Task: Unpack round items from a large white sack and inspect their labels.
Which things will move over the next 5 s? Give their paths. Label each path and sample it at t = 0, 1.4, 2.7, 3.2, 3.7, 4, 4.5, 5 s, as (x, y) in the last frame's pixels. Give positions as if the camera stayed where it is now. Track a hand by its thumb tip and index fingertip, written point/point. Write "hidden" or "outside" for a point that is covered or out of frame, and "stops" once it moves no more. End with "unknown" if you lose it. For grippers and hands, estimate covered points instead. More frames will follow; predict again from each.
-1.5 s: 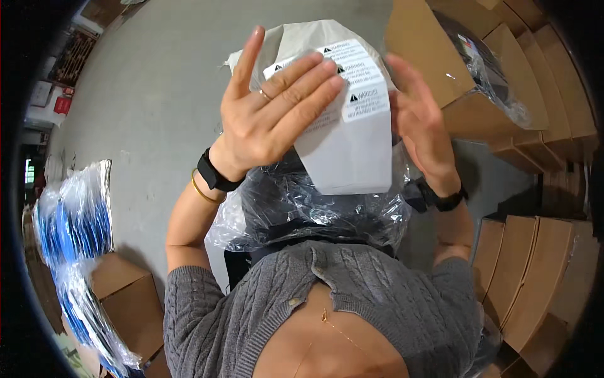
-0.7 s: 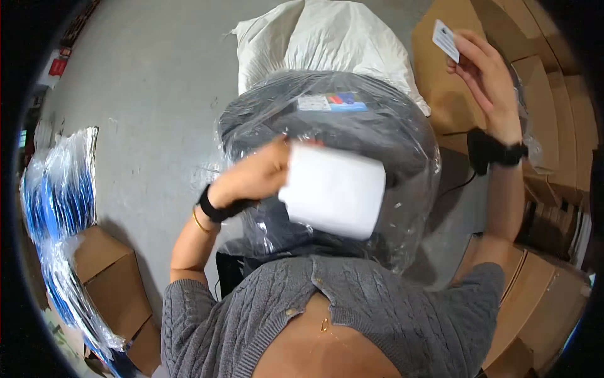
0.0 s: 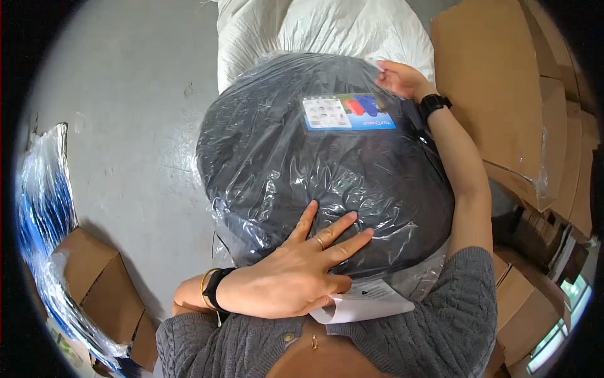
white sheet of warning stickers: (363, 302) (193, 64) (449, 183) (398, 160) (380, 157) (387, 184) stops
round black item in clear plastic: (323, 165) (409, 190) (550, 179) stops
round black item in clear plastic: hidden hidden hidden (359, 112) (359, 112) (359, 112) (359, 112) (357, 76)
large white woven sack: (321, 33) (321, 33) (321, 33) (331, 77) (321, 87) (321, 87) (340, 87) (379, 86)
left hand: (325, 300)/(331, 291) (199, 111)/(215, 112) (450, 153)/(473, 158) (286, 100)/(283, 94) (284, 102)/(282, 100) (268, 109)/(274, 92) (288, 64)/(288, 73) (300, 45)/(312, 43)
right hand: (379, 64)/(373, 67) (507, 199)/(506, 183) (461, 173)/(444, 147) (401, 167)/(399, 161) (382, 163)/(386, 162) (399, 172)/(414, 166) (304, 110)/(301, 108) (355, 65)/(362, 54)

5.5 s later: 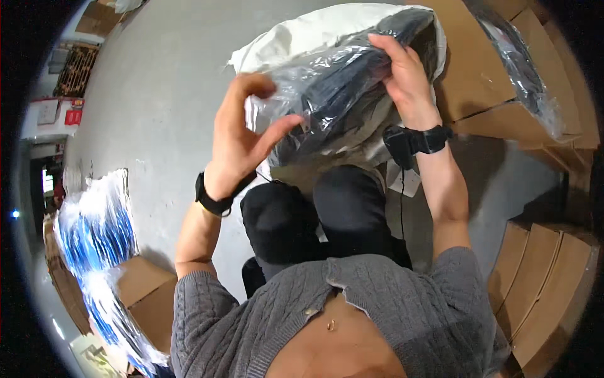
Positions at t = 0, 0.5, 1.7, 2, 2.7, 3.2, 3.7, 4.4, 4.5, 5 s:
round black item in clear plastic: (335, 90) (354, 122) (319, 179) (256, 213) (147, 323) hidden outside hidden outside (268, 174)
left hand: (294, 121)/(268, 84) (280, 119)/(243, 60) (288, 156)/(284, 150) (178, 155)/(186, 155) (173, 145)/(191, 113) (122, 150)/(126, 124) (119, 249)/(104, 223) (67, 317)/(43, 269) (109, 228)/(108, 207) (215, 245)/(205, 223)
right hand: (379, 36)/(373, 32) (366, 29)/(358, 29) (383, 71)/(376, 72) (331, 40)/(330, 45) (568, 209)/(575, 175) (550, 148)/(544, 126) (508, 226)/(494, 158) unknown

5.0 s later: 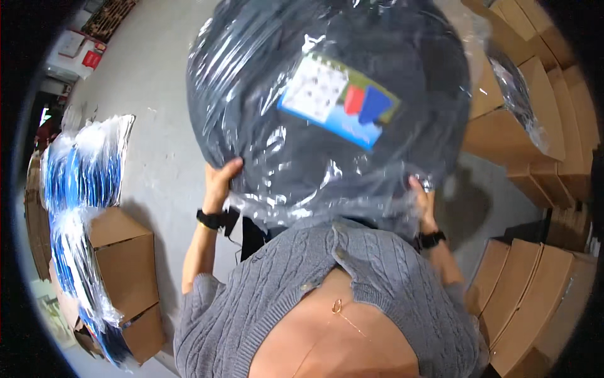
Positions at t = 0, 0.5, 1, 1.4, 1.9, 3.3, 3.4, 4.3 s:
white sheet of warning stickers: (408, 173) (408, 173) hidden hidden hidden hidden hidden (400, 188)
round black item in clear plastic: (328, 94) (348, 98) (350, 121) (347, 127) (357, 61) (332, 86) (335, 95) (310, 146)
left hand: (239, 163)/(232, 145) (268, 71)/(278, 74) (240, 154)/(249, 146) (278, 94)/(282, 94) (238, 80)/(247, 80) (149, 116)/(181, 97) (175, 114)/(189, 93) (195, 124)/(197, 117)
right hand: (410, 182)/(409, 178) (397, 120)/(399, 104) (456, 203)/(453, 202) (428, 112)/(422, 114) (477, 91)/(471, 82) (395, 214)/(408, 196) (391, 220)/(399, 202) (402, 192)/(402, 201)

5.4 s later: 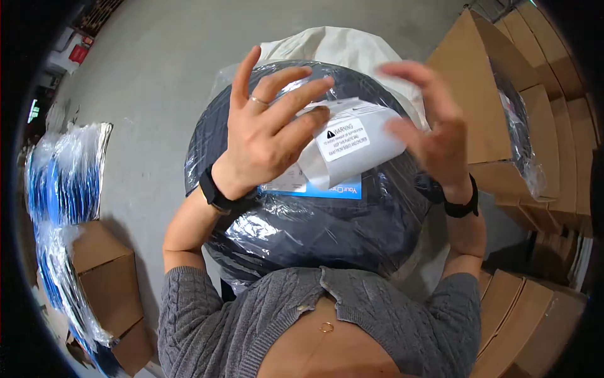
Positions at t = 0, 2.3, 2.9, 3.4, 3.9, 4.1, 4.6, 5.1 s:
white sheet of warning stickers: (344, 144) (182, 164) outside (491, 60) (405, 201) (372, 194) (289, 158) (287, 153)
round black item in clear plastic: (307, 189) (316, 166) (518, 118) (519, 134) stops
large white woven sack: (335, 47) (335, 47) (335, 47) (335, 47) (335, 47) (335, 47) (359, 102) (330, 89)
small white warning sticker: (343, 139) (312, 143) hidden hidden hidden hidden hidden hidden
left hand: (309, 117)/(319, 110) (176, 164)/(185, 161) (498, 14)/(488, 17) (442, 52)/(446, 50) (360, 153)/(363, 152) (351, 133)/(374, 123) (261, 148)/(268, 142) (266, 157)/(275, 148)
right hand: (389, 107)/(399, 75) (388, 243)/(397, 232) (535, 211)/(547, 205) (525, 174)/(519, 165) (450, 124)/(420, 106) (410, 154)/(408, 108) (349, 143)/(347, 139) (340, 152)/(340, 158)

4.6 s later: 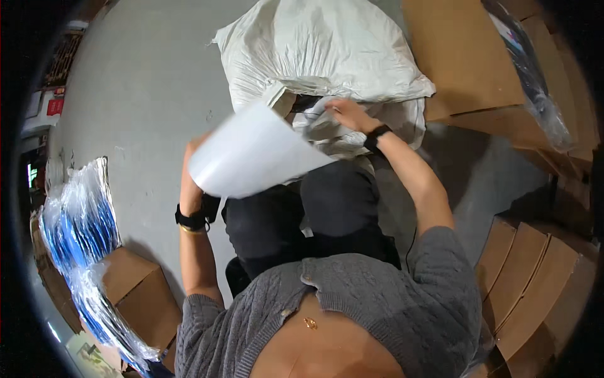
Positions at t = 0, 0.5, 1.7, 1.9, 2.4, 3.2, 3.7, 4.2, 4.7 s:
white sheet of warning stickers: (253, 153) (256, 151) (253, 165) (255, 170) (274, 143) (207, 178) (311, 164) (452, 96) (496, 103)
round black item in clear plastic: (307, 102) (307, 102) (304, 102) (301, 98) (282, 35) (365, 130) (303, 140) (464, 191) (403, 115)
large white woven sack: (321, 66) (269, 67) stops
left hand: (220, 153)/(227, 143) (233, 157)/(240, 145) (235, 163)/(239, 151) (238, 168)/(242, 156) (237, 163)/(240, 148) (176, 209)/(166, 192) (284, 161)/(298, 138) (340, 109)/(321, 45) (300, 78)/(288, 51)
right hand: (329, 110)/(327, 105) (328, 119)/(329, 125) (336, 96)/(331, 100) (337, 97)/(331, 100) (349, 18)/(344, 20) (436, 55)/(437, 51) (325, 43)/(327, 40) (501, 82)/(499, 68) (535, 102)/(546, 95)

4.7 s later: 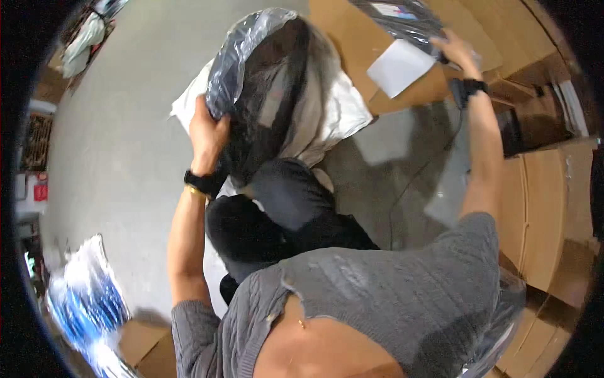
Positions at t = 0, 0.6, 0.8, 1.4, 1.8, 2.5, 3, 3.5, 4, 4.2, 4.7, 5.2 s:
round black item in clear plastic: (260, 94) (227, 102) (246, 127) (252, 125) (250, 126) (229, 145) (255, 145) (238, 165) (268, 174) (266, 163) (181, 121) (170, 153)
left hand: (223, 111)/(210, 96) (155, 132)/(146, 104) (194, 133)/(186, 106) (199, 139)/(188, 116) (189, 171)/(185, 165) (133, 177)/(142, 174) (191, 164)/(204, 162) (137, 212)/(144, 195) (194, 172)/(205, 168) (189, 178)/(198, 177) (105, 233)/(113, 208) (81, 260)/(80, 224)
right hand: (428, 41)/(440, 30) (308, 58)/(325, 20) (290, 90)/(290, 70) (314, 102)/(318, 76) (331, 111)/(340, 101) (353, 63)/(344, 69) (326, 76)/(315, 84) (399, 138)/(393, 139) (336, 108)/(331, 108) (338, 89)/(333, 86) (391, 57)/(382, 43) (443, 111)/(419, 88)

